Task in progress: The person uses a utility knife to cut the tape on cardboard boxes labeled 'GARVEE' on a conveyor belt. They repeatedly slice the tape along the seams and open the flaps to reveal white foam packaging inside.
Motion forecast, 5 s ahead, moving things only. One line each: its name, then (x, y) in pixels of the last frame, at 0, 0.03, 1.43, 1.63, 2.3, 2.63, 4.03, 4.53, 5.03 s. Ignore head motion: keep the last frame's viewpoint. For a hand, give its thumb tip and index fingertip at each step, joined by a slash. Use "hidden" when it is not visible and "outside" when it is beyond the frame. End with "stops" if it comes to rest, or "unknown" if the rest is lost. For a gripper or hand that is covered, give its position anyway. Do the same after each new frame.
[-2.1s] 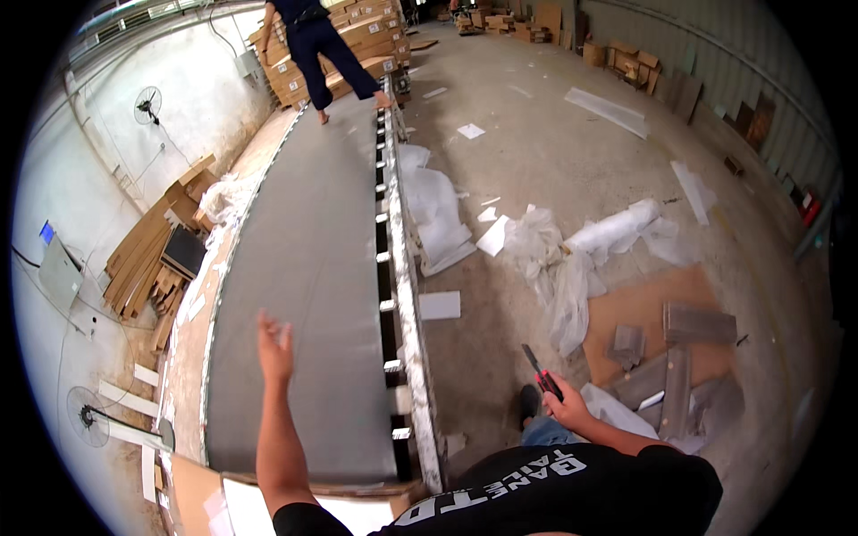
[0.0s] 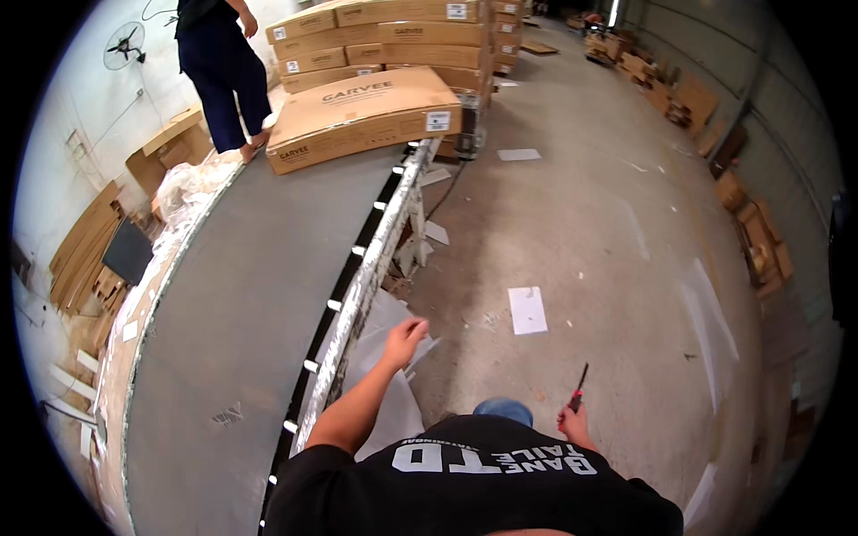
red and black utility knife: (578, 394) (578, 383) (473, 91) (470, 90) (430, 73) (410, 66) (383, 93) (373, 105) (337, 112)
GARVEE cardboard box: (362, 114) (362, 114) (346, 132) (344, 126) (358, 165) (362, 164) (355, 167) (336, 177) (309, 219)
left hand: (419, 325)/(421, 326) (428, 310)/(430, 311) (259, 171)/(262, 172) (260, 168)/(261, 169) (323, 260)/(321, 264) (403, 257)/(395, 261) (425, 271)/(422, 278) (396, 299)/(402, 314) (358, 285)/(390, 309)
right hand: (562, 406)/(565, 403) (565, 398)/(568, 395) (465, 104)/(468, 107) (462, 103)/(464, 107) (451, 90)/(451, 94) (409, 71)/(409, 76) (382, 104)/(380, 110) (374, 112)/(373, 118) (337, 121)/(336, 126)

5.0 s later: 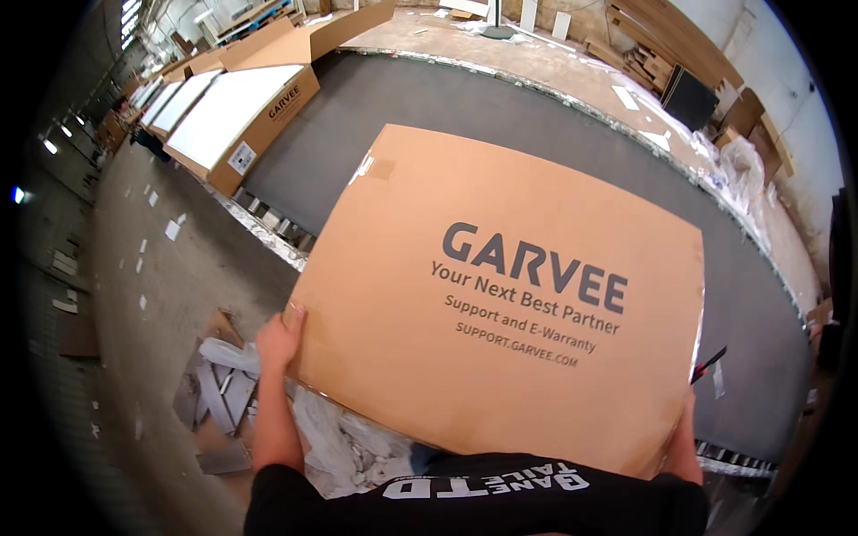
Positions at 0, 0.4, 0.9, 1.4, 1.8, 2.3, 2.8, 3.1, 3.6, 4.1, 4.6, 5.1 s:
red and black utility knife: (701, 370) (682, 382) (672, 343) (668, 335) (642, 465) (644, 405) (626, 275) (411, 151) (405, 111) (391, 176) (332, 350) (310, 377)
GARVEE cardboard box: (509, 295) (503, 278) (504, 275) (494, 263) (483, 264) (548, 245) (510, 237) (479, 242) stops
left hand: (299, 307)/(287, 325) (297, 255)/(280, 273) (298, 276)/(286, 295) (301, 253)/(300, 254) (317, 208)/(336, 207) (379, 187)/(390, 188) (373, 212)/(374, 218) (320, 195)/(325, 188) (323, 200)/(328, 197) (327, 195)/(333, 195) (330, 197)/(337, 197) (281, 238)/(295, 227)
right hand: (683, 369)/(680, 364) (662, 378)/(660, 374) (648, 341)/(645, 338) (648, 338)/(645, 337) (633, 456)/(637, 456) (670, 408)/(669, 411) (618, 268)/(648, 252) (400, 163)/(418, 140) (402, 123)/(412, 116) (389, 182)/(394, 192) (327, 335)/(339, 332) (302, 373)/(321, 362)

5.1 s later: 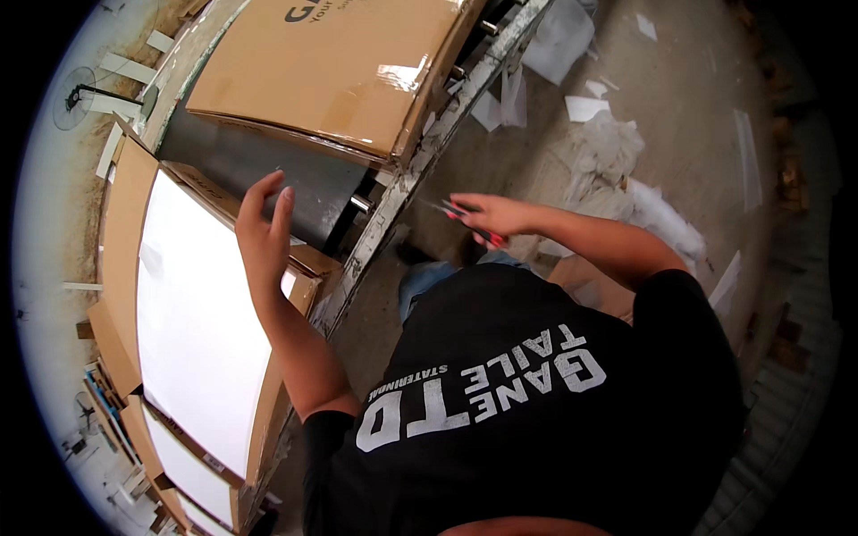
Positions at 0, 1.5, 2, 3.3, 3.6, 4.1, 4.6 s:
red and black utility knife: (469, 221) (442, 207) (434, 199) (439, 192) (473, 188) (484, 55) (463, 40)
left hand: (288, 192)/(279, 179) (315, 265)/(316, 256) (306, 265)/(309, 258) (355, 236)/(359, 237) (404, 246)/(406, 249) (394, 272)/(396, 272) (393, 287)/(395, 288)
right hand: (466, 225)/(450, 211) (436, 198)/(428, 199) (426, 190)/(413, 191) (433, 178)/(418, 179) (473, 179)/(443, 178) (483, 56)/(486, 39) (463, 31)/(461, 19)

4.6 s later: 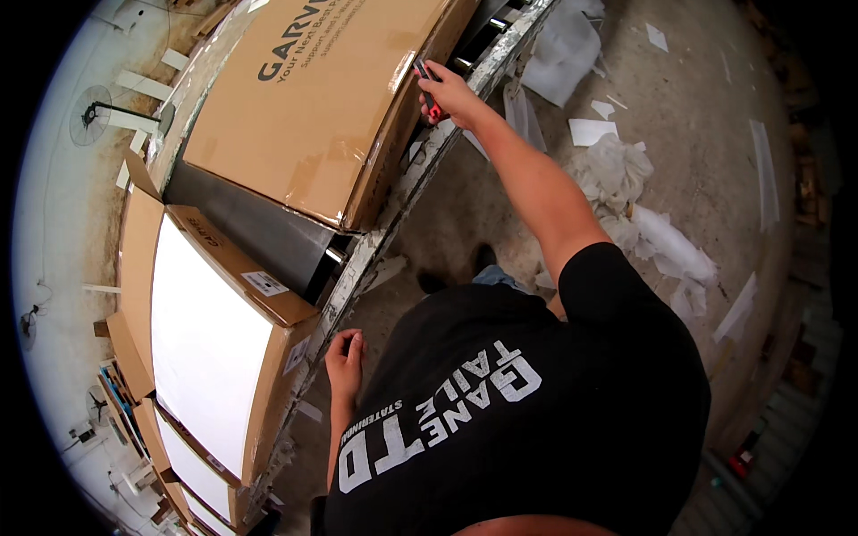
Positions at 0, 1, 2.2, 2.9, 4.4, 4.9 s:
red and black utility knife: (428, 90) (427, 260) (450, 73) outside outside outside
left hand: (358, 335)/(361, 334) (337, 224)/(345, 216) (375, 189)/(355, 166) (428, 77)/(412, 66) (479, 1)/outside (473, 1)/outside
right hand: (424, 82)/(427, 66) (438, 279)/(423, 251) (464, 90)/(451, 71) outside outside outside

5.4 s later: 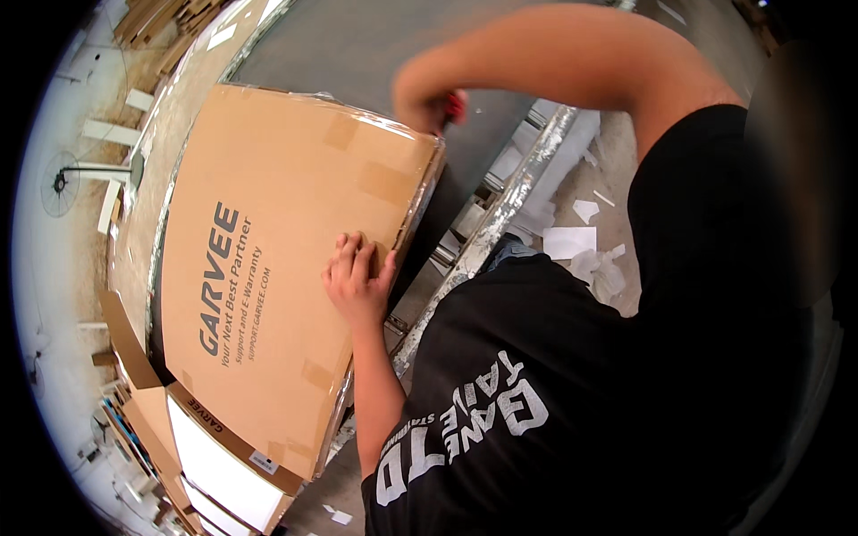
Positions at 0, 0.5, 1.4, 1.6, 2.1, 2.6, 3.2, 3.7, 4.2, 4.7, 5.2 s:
red and black utility knife: (449, 110) (494, 173) (495, 184) (511, 185) (503, 172) (572, 251) (624, 244) (708, 173) (700, 62) (700, 29) outside
GARVEE cardboard box: (288, 261) (288, 261) (283, 264) (280, 270) (271, 229) (295, 187) (227, 208) stops
left hand: (387, 253)/(370, 246) (373, 256)/(367, 227) (337, 237)/(339, 199) (228, 230)/(218, 204) unknown
right hand: (435, 120)/(443, 124) (504, 187)/(478, 172) (492, 173)/(467, 169) (507, 170)/(478, 167) (507, 174)/(491, 163) (570, 251)/(574, 231) (611, 244)/(608, 225) (687, 184)/(682, 173) (685, 78)/(679, 74) (688, 41)/(684, 40) outside

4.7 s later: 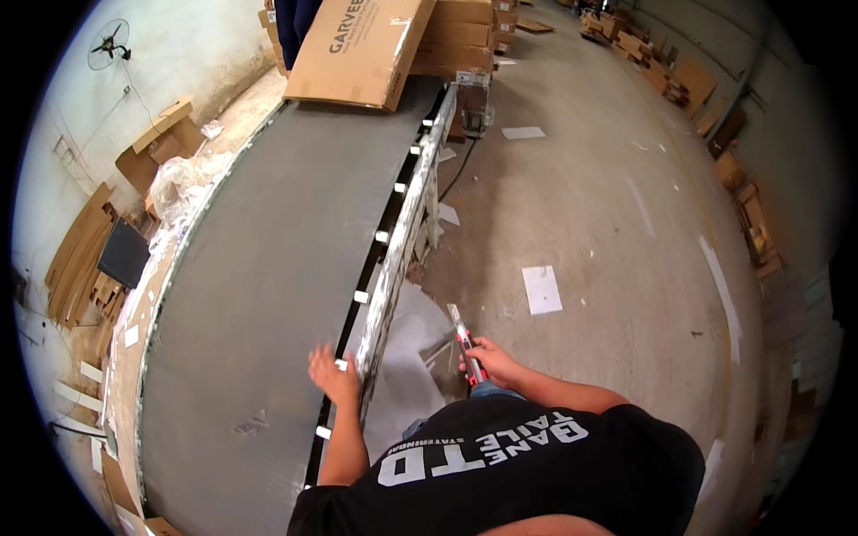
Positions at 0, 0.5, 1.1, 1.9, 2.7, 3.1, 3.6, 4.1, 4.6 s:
red and black utility knife: (466, 344) (398, 279) (361, 277) (244, 494) stops
GARVEE cardboard box: (359, 47) (359, 47) (359, 47) (359, 47) (359, 47) (361, 49) (365, 67) (361, 63) (341, 93)
left hand: (348, 361)/(328, 353) (337, 376)/(316, 371) (389, 369)/(375, 381) (480, 376)/(480, 388) (305, 130)/(305, 136) (285, 92)/(282, 99) (276, 99)/(274, 111) (269, 125)/(268, 144) (274, 169)/(262, 177)
right hand: (466, 350)/(464, 346) (397, 269)/(393, 271) (354, 263)/(351, 270) (280, 386)/(282, 386) (433, 102)/(432, 109) (412, 98)/(404, 102) unknown

